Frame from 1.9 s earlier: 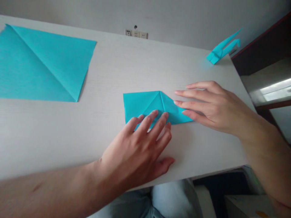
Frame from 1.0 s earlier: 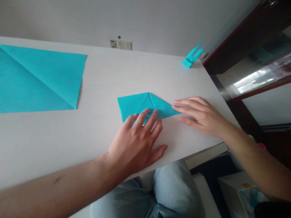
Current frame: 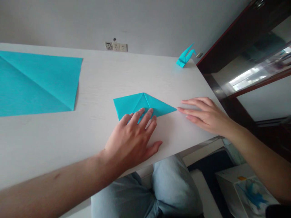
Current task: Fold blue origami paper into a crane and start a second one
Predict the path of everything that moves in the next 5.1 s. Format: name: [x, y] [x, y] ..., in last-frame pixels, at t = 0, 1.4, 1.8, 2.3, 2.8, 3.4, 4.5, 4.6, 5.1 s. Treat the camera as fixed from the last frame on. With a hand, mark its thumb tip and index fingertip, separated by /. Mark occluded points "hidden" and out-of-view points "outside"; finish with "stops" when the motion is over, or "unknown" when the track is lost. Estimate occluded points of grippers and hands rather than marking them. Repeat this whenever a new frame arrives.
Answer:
blue origami paper, partly folded: [142, 106] [145, 92] [164, 110] [158, 106] [150, 107] [149, 105] stops
left hand: [157, 139]/[154, 121] [139, 93]/[135, 96] [149, 115]/[147, 102] [157, 131]/[151, 109] [157, 132]/[150, 107] [156, 131]/[147, 107] [154, 131]/[150, 115] [155, 131]/[150, 114] [152, 130]/[153, 110]
right hand: [186, 117]/[175, 111] [164, 92]/[164, 89] [156, 103]/[157, 97] [159, 95]/[162, 88] [160, 106]/[150, 105] [157, 105]/[144, 99] [157, 107]/[146, 100] [157, 107]/[146, 97] [156, 107]/[146, 94]

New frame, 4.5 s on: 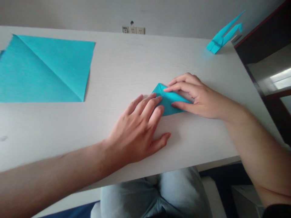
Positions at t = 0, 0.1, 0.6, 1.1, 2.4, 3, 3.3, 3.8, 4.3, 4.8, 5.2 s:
left hand: [168, 132]/[164, 112] [169, 133]/[165, 111] [165, 132]/[169, 108] [165, 132]/[170, 110] [167, 131]/[170, 109] [167, 132]/[170, 109] [168, 132]/[170, 108] [167, 131]/[169, 109] stops
right hand: [174, 105]/[162, 94] [174, 104]/[162, 91] [173, 104]/[162, 87] [174, 104]/[162, 88] [174, 101]/[159, 89] [173, 101]/[159, 89] [171, 100]/[158, 87] [177, 104]/[166, 90] [209, 125]/[198, 107] [190, 109]/[179, 98] [168, 96]/[156, 84]

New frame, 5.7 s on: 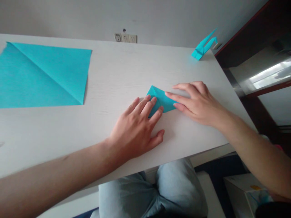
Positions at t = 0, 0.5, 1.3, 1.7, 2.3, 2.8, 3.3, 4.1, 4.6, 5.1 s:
blue origami paper, partly folded: [160, 101] [162, 101] [149, 106] [150, 93] [147, 84] [155, 64] [160, 77] [157, 71] [154, 74] [151, 73]
left hand: [163, 130]/[161, 110] [160, 123]/[158, 110] [157, 110]/[149, 89] [151, 81]/[151, 79] [152, 64]/[143, 64] [158, 37]/[136, 54] [140, 34]/[141, 43] [150, 70]/[145, 50] [151, 62]/[139, 49] [141, 49]/[137, 46]
right hand: [176, 105]/[164, 95] [186, 101]/[185, 101] [158, 98]/[160, 88] [174, 62]/[165, 75] [179, 53]/[172, 69] [193, 56]/[164, 72] [170, 60]/[162, 56] [188, 47]/[175, 42] [186, 52]/[177, 66] [174, 75]/[171, 52]

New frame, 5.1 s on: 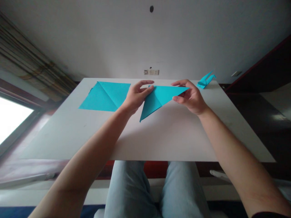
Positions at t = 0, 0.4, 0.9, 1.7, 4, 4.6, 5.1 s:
blue origami paper, partly folded: [160, 97] [160, 98] [167, 97] [167, 95] [169, 90] [175, 95] [180, 95]
left hand: [156, 86]/[154, 84] [156, 87]/[156, 88] [170, 104]/[166, 99] [169, 102]/[164, 92] [159, 91]/[159, 84] [162, 85]/[165, 90] [166, 87]/[168, 82]
right hand: [171, 99]/[173, 87] [169, 105]/[169, 91] [172, 95]/[173, 92] [171, 95]/[174, 89] [167, 97]/[171, 84] [170, 99]/[175, 97] [175, 89]/[169, 88]

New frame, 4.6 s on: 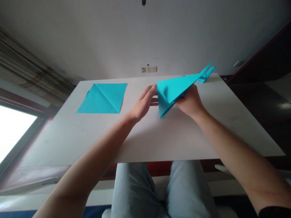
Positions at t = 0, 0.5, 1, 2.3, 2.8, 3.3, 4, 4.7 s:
blue origami paper, partly folded: [173, 91] [179, 92] [178, 90] [181, 93] [172, 101] [170, 102] [166, 99] [159, 95]
left hand: [158, 82]/[163, 87] [162, 84]/[165, 78] [162, 84]/[161, 86] [162, 87]/[163, 90] [160, 86]/[163, 91] [164, 87]/[164, 99] [161, 81]/[171, 91] [152, 80]/[156, 85]
right hand: [168, 96]/[173, 93] [171, 85]/[166, 85] [165, 90]/[178, 73] [168, 104]/[164, 101] unknown

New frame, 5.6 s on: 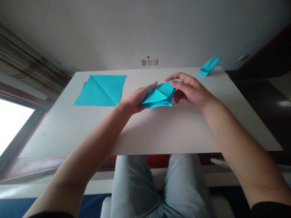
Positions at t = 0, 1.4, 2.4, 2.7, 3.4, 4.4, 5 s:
blue origami paper, partly folded: [160, 96] [160, 96] [161, 90] [163, 95] [171, 88] [163, 101] [149, 85]
left hand: [160, 80]/[162, 90] [170, 87]/[159, 87] [169, 88]/[162, 84] [171, 90]/[165, 90] [163, 76]/[153, 82] [168, 84]/[159, 88] [145, 62]/[137, 78]
right hand: [165, 83]/[165, 82] [164, 94]/[171, 91] [169, 89]/[175, 90] [167, 91]/[170, 88] [180, 73]/[186, 78] [163, 91]/[171, 94] [171, 89]/[176, 86]

